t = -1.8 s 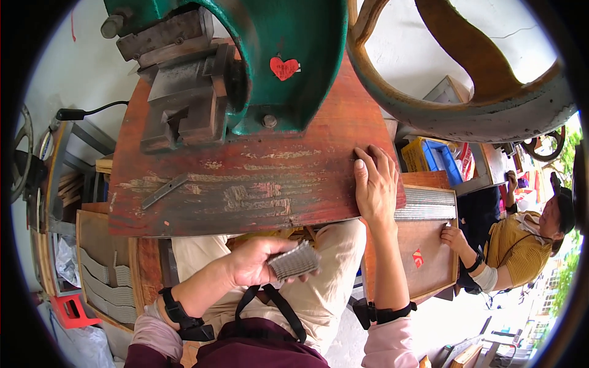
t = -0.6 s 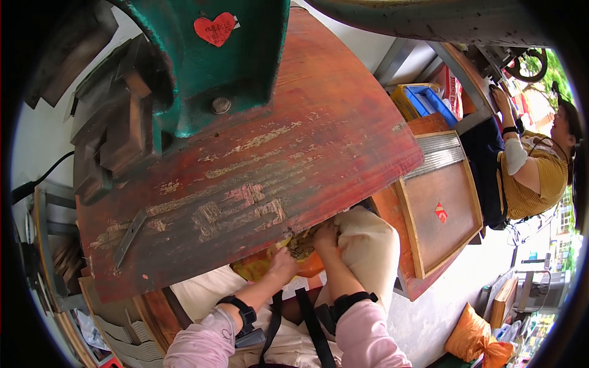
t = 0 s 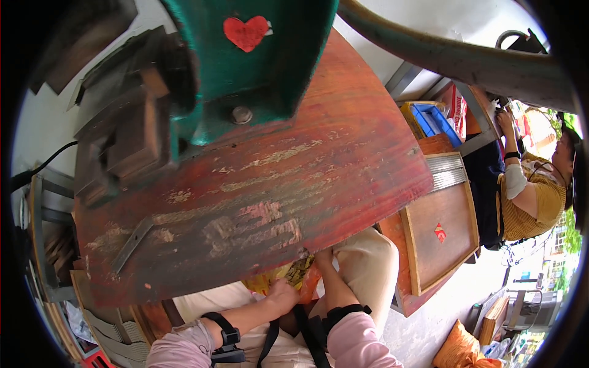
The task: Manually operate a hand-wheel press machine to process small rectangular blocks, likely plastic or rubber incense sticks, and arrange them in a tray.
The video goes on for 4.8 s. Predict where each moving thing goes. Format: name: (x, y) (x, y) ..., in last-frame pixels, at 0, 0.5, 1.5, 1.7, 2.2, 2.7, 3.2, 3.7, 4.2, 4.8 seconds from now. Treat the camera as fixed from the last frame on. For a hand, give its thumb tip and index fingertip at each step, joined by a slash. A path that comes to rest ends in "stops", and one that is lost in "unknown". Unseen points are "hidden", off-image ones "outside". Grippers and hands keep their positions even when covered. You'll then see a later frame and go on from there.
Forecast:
orange and yellow plastic bag: (287, 276) (275, 277) stops
bunch of grey incense sticks: hidden hidden (130, 337) (130, 337) (130, 337) (130, 337) (128, 334) (127, 329) (111, 331) (330, 180)
left hand: (289, 300)/(286, 301) (262, 310)/(262, 310) (257, 315)/(252, 299) (190, 322)/(186, 306) (134, 340)/(128, 335) (131, 336)/(127, 330) (137, 333)/(127, 324) (136, 334)/(126, 327) (117, 335)/(110, 331) (305, 203)/(307, 162)
right hand: (315, 245)/(326, 239) (300, 275)/(303, 271) (310, 262)/(322, 244) (329, 238)/(333, 223) (297, 170)/(309, 164) (301, 177)/(313, 170) (392, 111)/(385, 100) (312, 149)/(311, 157) (290, 163)/(292, 160) (331, 190)/(354, 113)

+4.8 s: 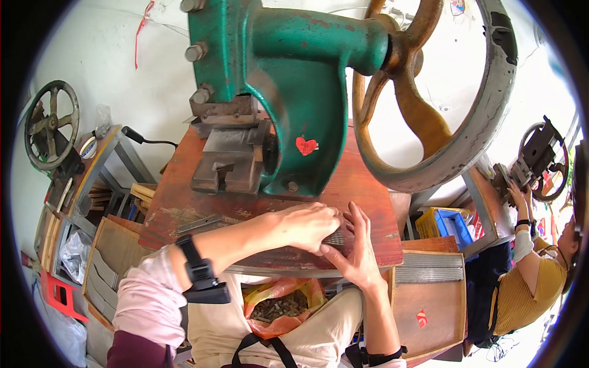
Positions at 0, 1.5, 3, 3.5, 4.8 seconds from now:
flat metal bar: (199, 224) (199, 224) (231, 146) (241, 141) (241, 145)
bunch of grey incense sticks: (335, 236) (293, 227) (242, 134) stops
left hand: (319, 248)/(330, 226) (283, 242)/(287, 205) (226, 152)/(220, 140) (231, 146)/(225, 132) (234, 147)/(221, 133)
right hand: (333, 240)/(357, 202) (305, 241)/(316, 203) (259, 145)/(278, 112) (451, 186)/(458, 151) outside

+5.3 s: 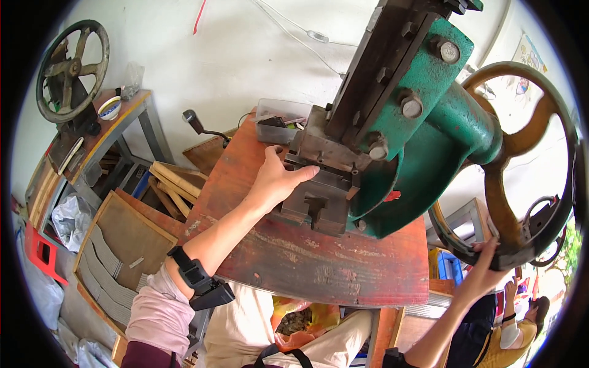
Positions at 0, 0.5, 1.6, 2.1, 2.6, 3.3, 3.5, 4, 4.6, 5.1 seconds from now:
flat metal bar: (320, 173) (317, 168) (275, 243) stops
bunch of grey incense sticks: (325, 160) (325, 160) (325, 160) (334, 170) (275, 251) (288, 331) hidden hidden hidden hidden
left hand: (314, 169)/(282, 148) (319, 167)/(285, 147) (269, 243)/(263, 220) (333, 191)/(335, 165) (264, 224)/(299, 232) (285, 320)/(292, 322) (168, 288)/(168, 281) (122, 274)/(110, 264) (122, 276)/(113, 265) (134, 275)/(124, 270)
right hand: (497, 238)/(505, 236) (535, 223)/(531, 230) unknown

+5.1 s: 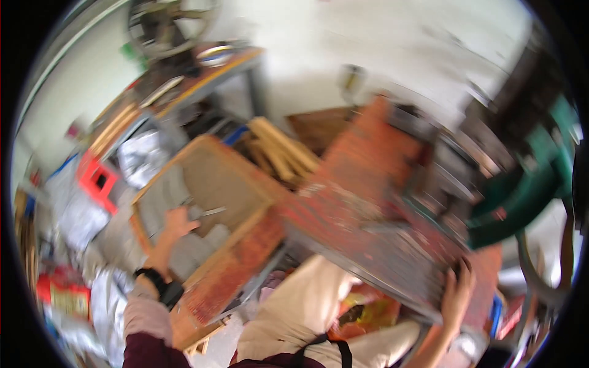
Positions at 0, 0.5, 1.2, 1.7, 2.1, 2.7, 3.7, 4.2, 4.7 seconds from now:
flat metal bar: (385, 225) (385, 225) (385, 225) (385, 225) (385, 225) (389, 227) (430, 160) (438, 163) (440, 165)
bunch of grey incense sticks: (191, 213) (216, 219) (452, 284) (454, 231) (453, 160) (447, 158) (454, 158) stops
left hand: (196, 224)/(185, 217) (218, 235)/(224, 210) (436, 289)/(459, 263) (437, 244)/(452, 195) (438, 159)/(439, 94) (379, 229)/(383, 218) (426, 161)/(418, 138) (432, 162)/(424, 140) (435, 160)/(410, 140)
right hand: (452, 274)/(462, 260) (484, 289)/(482, 279) (446, 295)/(468, 269) (448, 249)/(481, 218) (452, 170)/(472, 164) (451, 168)/(477, 155) (442, 271)/(449, 263) unknown

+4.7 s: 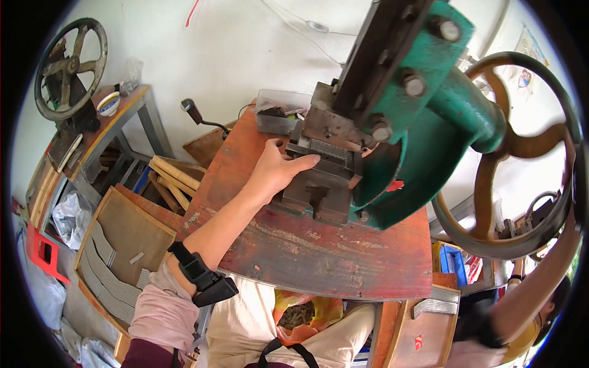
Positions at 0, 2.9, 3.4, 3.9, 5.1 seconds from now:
flat metal bar: (321, 161) hidden (257, 237) stops
bunch of grey incense sticks: (328, 151) (268, 249) (291, 314) hidden hidden
left hand: (311, 158)/(288, 144) (254, 209)/(293, 223) (288, 299)/(306, 304) (187, 284)/(195, 279) (153, 288)/(147, 269)

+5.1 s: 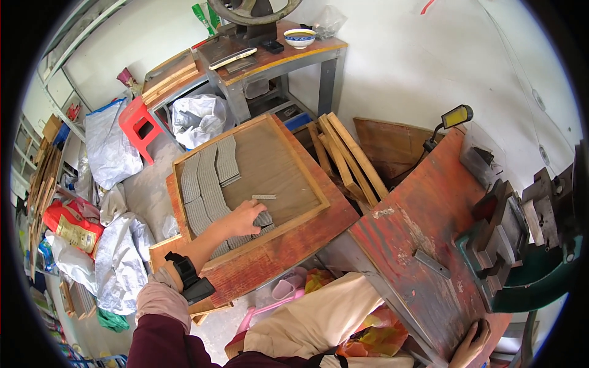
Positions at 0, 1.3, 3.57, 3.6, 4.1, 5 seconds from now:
flat metal bar: (432, 264) (432, 264) (506, 234) (506, 231) (498, 220) (500, 218)
bunch of grey incense sticks: (262, 219) (472, 354) (510, 226) (512, 225) (510, 217) (510, 217)
left hand: (259, 230)/(265, 210) (454, 344)/(474, 337) (491, 232)/(496, 219) (497, 227)/(500, 213) (493, 217)/(492, 189) (496, 219)/(496, 192)
right hand: (479, 323)/(483, 321) (453, 361)/(487, 346) (508, 242)/(526, 236) (507, 245)/(527, 238) (469, 328)/(475, 321) (469, 331)/(472, 325)

